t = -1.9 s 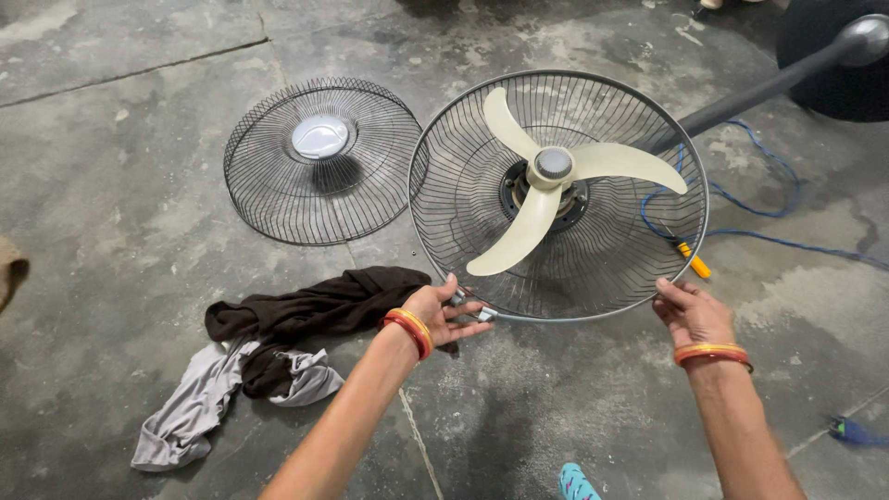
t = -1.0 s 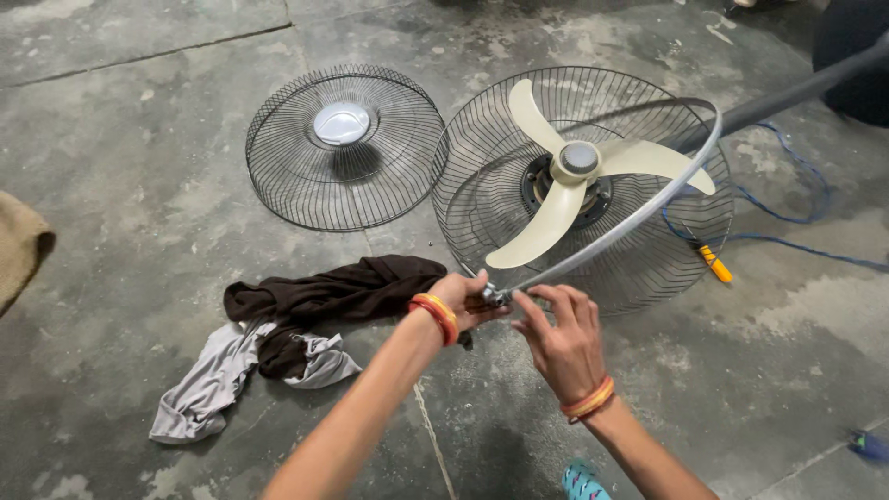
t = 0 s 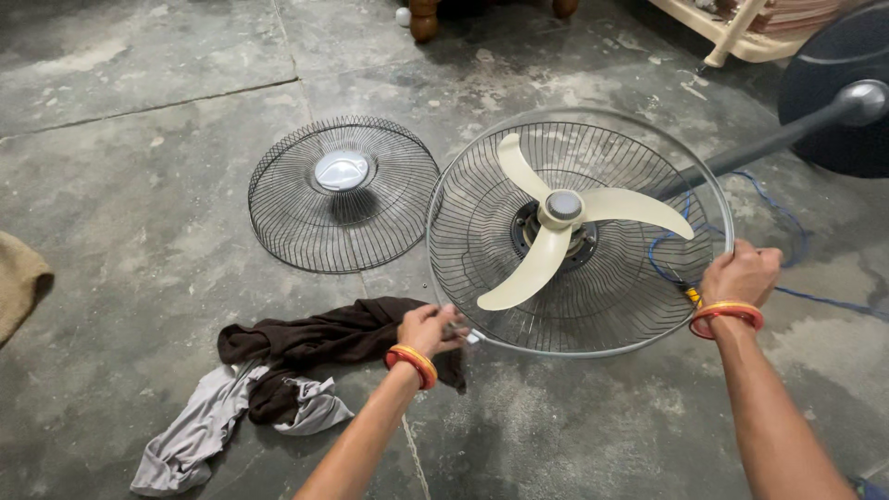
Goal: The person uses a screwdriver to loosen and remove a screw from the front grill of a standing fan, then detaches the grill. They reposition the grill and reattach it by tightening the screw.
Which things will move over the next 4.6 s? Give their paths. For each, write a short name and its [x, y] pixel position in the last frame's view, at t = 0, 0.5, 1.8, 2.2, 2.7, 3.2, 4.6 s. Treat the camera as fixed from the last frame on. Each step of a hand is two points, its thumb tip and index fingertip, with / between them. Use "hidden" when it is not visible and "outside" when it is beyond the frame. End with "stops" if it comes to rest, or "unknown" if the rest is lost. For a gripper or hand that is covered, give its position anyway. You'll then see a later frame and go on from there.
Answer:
grey fan grill rim ring: [569, 354] [571, 354] [572, 369] [572, 374] [573, 373] [571, 375] [558, 376]
left hand: [450, 307]/[456, 313] [415, 272]/[424, 277] [424, 277]/[435, 281] [424, 278]/[435, 283] [425, 276]/[436, 280] [426, 278]/[436, 281] [433, 282]/[442, 289]
right hand: [730, 258]/[730, 249] [727, 252]/[728, 246] [732, 272]/[731, 265] [735, 274]/[735, 267] [732, 277]/[732, 270] [728, 278]/[729, 272] [647, 339]/[649, 353]

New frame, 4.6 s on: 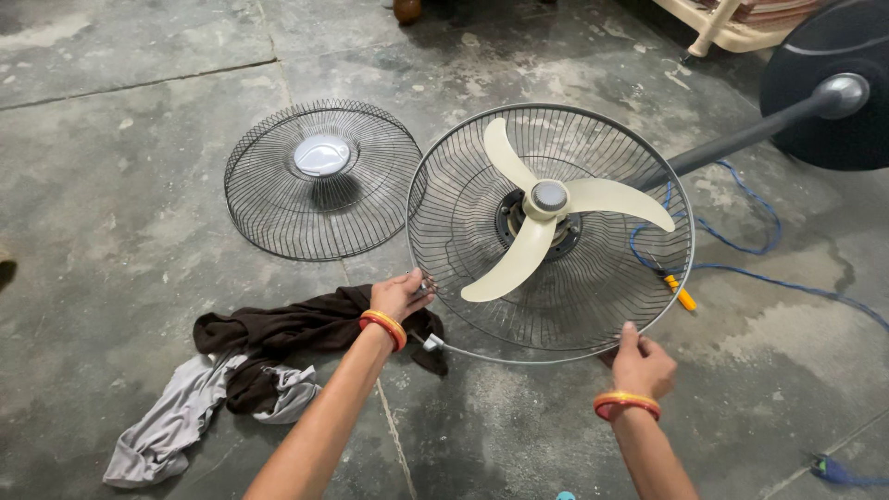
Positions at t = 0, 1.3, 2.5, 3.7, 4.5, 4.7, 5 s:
grey fan grill rim ring: [542, 362] [542, 350] [553, 357] [567, 355] [557, 353] [573, 352] [603, 342]
left hand: [417, 270]/[426, 277] [418, 269]/[427, 279] [426, 268]/[416, 290] [438, 267]/[435, 282] [440, 271]/[430, 292] [434, 276]/[431, 282] [441, 283]/[436, 278]
right hand: [628, 325]/[630, 339] [598, 335]/[582, 342] [438, 332]/[432, 311] [450, 309]/[452, 289] [443, 309]/[441, 269] [441, 313]/[423, 272] [447, 309]/[419, 271]

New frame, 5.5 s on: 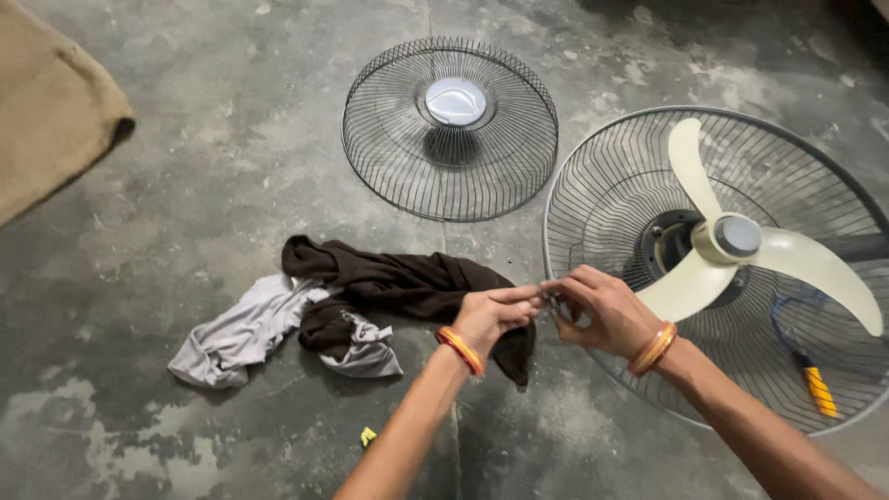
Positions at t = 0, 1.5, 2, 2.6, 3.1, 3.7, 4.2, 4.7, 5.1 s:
grey fan grill rim ring: [681, 417] [544, 255] [538, 252] [539, 251] [541, 251] [545, 253] [545, 254] [547, 255] [539, 253]
left hand: [523, 308]/[535, 290] [534, 280]/[532, 271] [531, 290]/[530, 277] [527, 294]/[533, 271] [519, 292]/[521, 266] [537, 283]/[538, 275] [539, 283]/[545, 282] [542, 283]/[544, 277] [527, 288]/[531, 278]
right hand: [564, 324]/[547, 287] [556, 323]/[540, 289] [556, 325]/[543, 289] [558, 324]/[550, 286] [559, 324]/[557, 278] [558, 315]/[545, 278] [552, 313]/[540, 274] [554, 320]/[565, 269] [554, 319]/[567, 272]

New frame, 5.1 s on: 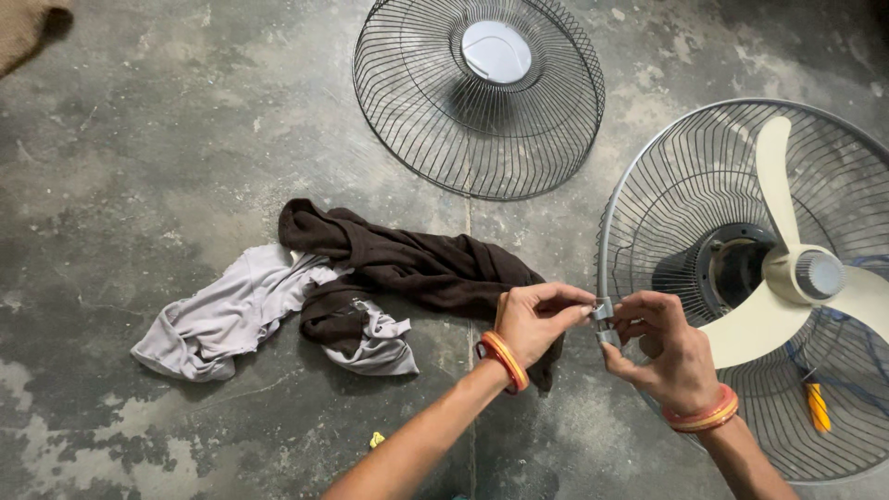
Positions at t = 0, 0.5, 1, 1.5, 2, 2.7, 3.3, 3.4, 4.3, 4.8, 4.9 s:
grey fan grill rim ring: [603, 271] [603, 269] [605, 264] [604, 266] [648, 374] [714, 404] [696, 398] [710, 413] [726, 376] [763, 352] [767, 347]
standing fan with cream blades: [804, 275] [804, 275] [804, 275] [804, 275] [804, 275] [838, 271] [855, 279] [858, 286] [844, 255] [813, 226] [809, 224]
yellow-handled screwdriver: [815, 401] [815, 401] [815, 401] [815, 401] [815, 401] [794, 394] [780, 389] [800, 408] [633, 415] [686, 364] [681, 354]
left hand: [584, 310]/[589, 298] [587, 307]/[594, 299] [588, 343]/[593, 303] [597, 338]/[598, 302] [604, 332]/[603, 299] [611, 316]/[606, 288] [613, 314]/[611, 287] [617, 314]/[616, 286] [618, 295]/[616, 269] [615, 273]/[607, 248] [614, 268]/[608, 244]
right hand: [605, 348]/[633, 300] [607, 348]/[635, 300] [612, 346]/[643, 290] [616, 341]/[640, 283] [651, 336]/[671, 289] outside [785, 407]/[793, 406] [787, 411]/[794, 414] [660, 438]/[663, 423] [711, 397]/[730, 363] [702, 383]/[721, 349]

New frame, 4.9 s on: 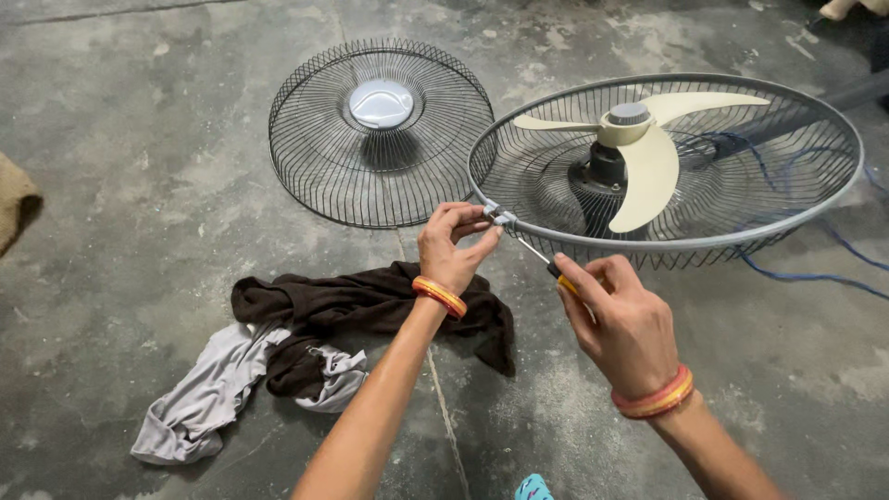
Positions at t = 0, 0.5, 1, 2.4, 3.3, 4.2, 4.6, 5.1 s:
grey fan grill rim ring: [646, 246] [638, 229] [636, 230] [635, 229] [632, 227] [638, 225] stops
standing fan with cream blades: [626, 131] [614, 124] stops
yellow-handled screwdriver: [563, 278] [540, 248] [531, 238] [520, 238] [538, 242] [537, 243] [531, 234] [529, 241]
right hand: [560, 292]/[555, 257] [541, 258]/[531, 231] [540, 252]/[529, 227] [534, 253]/[522, 231] [531, 245]/[544, 233] [527, 248]/[550, 223] [535, 241]/[537, 227] [528, 222]/[539, 241]

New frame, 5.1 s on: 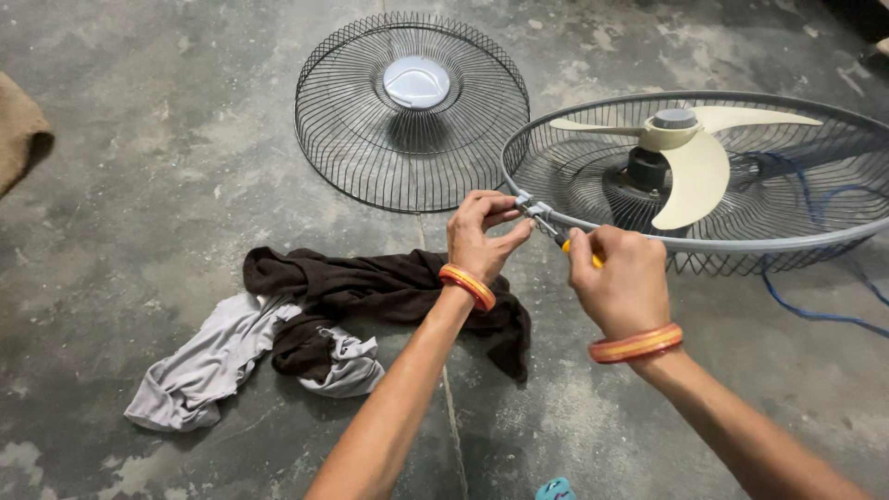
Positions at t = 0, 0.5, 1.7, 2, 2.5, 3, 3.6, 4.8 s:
yellow-handled screwdriver: [572, 246] [579, 260] [583, 241] [575, 244] [583, 258] [578, 240] [583, 239] [590, 245]
right hand: [577, 226]/[582, 247] [581, 240]/[570, 255] [580, 243]/[583, 237] [584, 238]/[579, 259] [591, 251]/[570, 260] [584, 252]/[587, 231] [592, 223]/[588, 242] [584, 245]/[598, 233]

